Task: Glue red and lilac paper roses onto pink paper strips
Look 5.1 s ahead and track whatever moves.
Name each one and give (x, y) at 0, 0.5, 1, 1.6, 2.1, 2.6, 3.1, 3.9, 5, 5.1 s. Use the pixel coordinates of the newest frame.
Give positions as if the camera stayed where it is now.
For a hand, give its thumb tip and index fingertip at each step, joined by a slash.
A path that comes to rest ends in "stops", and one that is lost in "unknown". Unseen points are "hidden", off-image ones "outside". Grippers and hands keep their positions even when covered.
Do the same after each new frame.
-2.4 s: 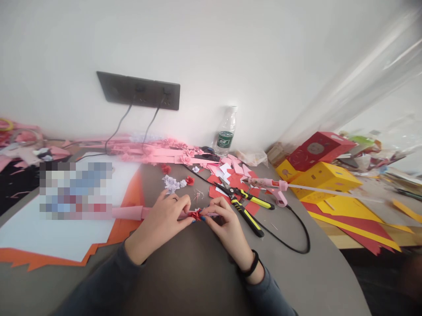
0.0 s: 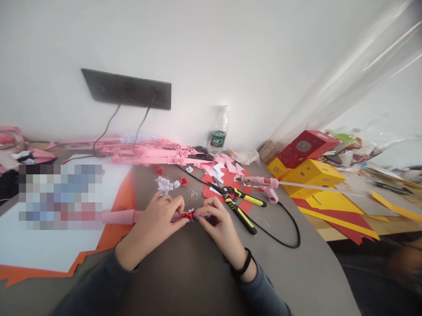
pink paper strip decorated with roses: (136, 217) (137, 216) (136, 216) (148, 213) (146, 204) (144, 186) (141, 180) (113, 176) (124, 181) (125, 181)
left hand: (181, 213)/(178, 215) (182, 213)/(179, 215) (181, 214)/(179, 215) (147, 216)/(151, 194) (116, 209)/(122, 201) (109, 202)/(114, 193) (112, 197)/(116, 197) (87, 205)/(88, 193) stops
right hand: (197, 215)/(193, 216) (198, 215)/(193, 216) (198, 216)/(193, 217) (211, 206)/(210, 203) (222, 200)/(221, 192) (249, 204)/(246, 194) (256, 212)/(253, 205) (186, 173)/(177, 171) unknown

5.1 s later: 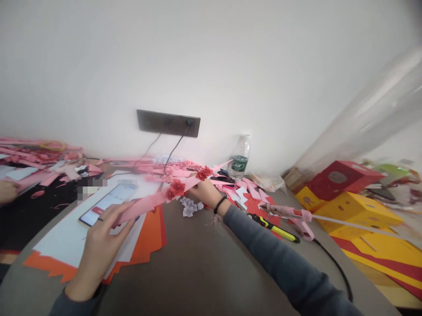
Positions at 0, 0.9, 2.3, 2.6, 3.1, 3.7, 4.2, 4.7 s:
pink paper strip decorated with roses: (161, 197) (181, 221) stops
small red paper rose: hidden (259, 216) (245, 225) (246, 225) (256, 224) (222, 222) (225, 216) (225, 219)
left hand: (132, 215)/(133, 204) (154, 222)/(162, 215) (155, 220)/(160, 213) stops
right hand: (190, 185)/(188, 189) (258, 219)/(257, 212) (246, 228)/(239, 219) (246, 228)/(239, 220) (257, 227)/(253, 222) (220, 221)/(216, 216) (226, 211)/(220, 211) (224, 215)/(221, 219)

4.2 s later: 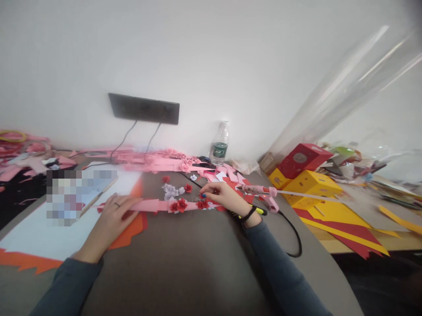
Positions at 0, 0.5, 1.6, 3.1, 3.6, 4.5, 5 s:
small red paper rose: (202, 197) (202, 200) (172, 203) (168, 205) (174, 235) (169, 234) (162, 197)
pink hot glue gun: (262, 190) (262, 190) (262, 190) (262, 190) (262, 190) (262, 190) (248, 204)
left hand: (135, 209)/(141, 200) (135, 208)/(141, 200) (136, 209)/(143, 201) (155, 201)/(160, 202) (169, 236)/(174, 235) (159, 234)/(164, 239) (155, 198)/(158, 198)
right hand: (203, 194)/(199, 194) (202, 197)/(199, 201) (175, 198)/(174, 202) (172, 202)/(172, 206) (180, 233)/(178, 239) (269, 198)/(267, 195) (237, 217)/(235, 223)

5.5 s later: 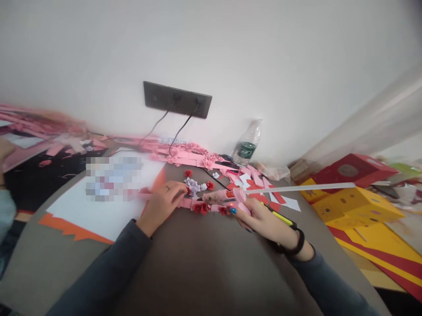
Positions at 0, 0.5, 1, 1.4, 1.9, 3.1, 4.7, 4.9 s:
pink paper strip decorated with roses: (185, 203) (185, 203) (185, 203) (185, 203) (185, 203) (194, 206) stops
small red paper rose: (188, 192) (188, 193) (188, 192) (187, 192) (187, 192) (195, 201) (197, 203) (197, 203)
pink hot glue gun: (226, 196) (218, 193) (216, 193) (217, 196) (302, 174) (291, 199) hidden (291, 199)
left hand: (183, 192)/(187, 193) (183, 192)/(186, 194) (183, 192)/(186, 194) (183, 192)/(187, 194) (182, 192)/(186, 193) (190, 198)/(191, 203) (194, 199)/(198, 199) (194, 199)/(197, 201)
right hand: (227, 207)/(246, 226) (220, 204)/(238, 215) (219, 202)/(234, 212) (222, 206)/(230, 213) (291, 187)/(297, 205) (286, 207)/(293, 215) unknown

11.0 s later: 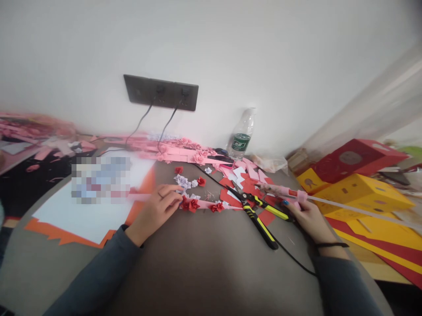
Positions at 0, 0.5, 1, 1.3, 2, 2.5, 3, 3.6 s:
pink paper strip decorated with roses: (181, 203) (182, 203) (182, 203) (182, 202) (182, 203) (182, 203) (173, 201) (170, 199)
left hand: (177, 199)/(181, 203) (177, 198)/(181, 203) (177, 199)/(181, 203) (177, 199)/(181, 203) (177, 198)/(182, 203) (177, 198)/(181, 202) (160, 202)/(165, 193) (159, 198)/(163, 197)

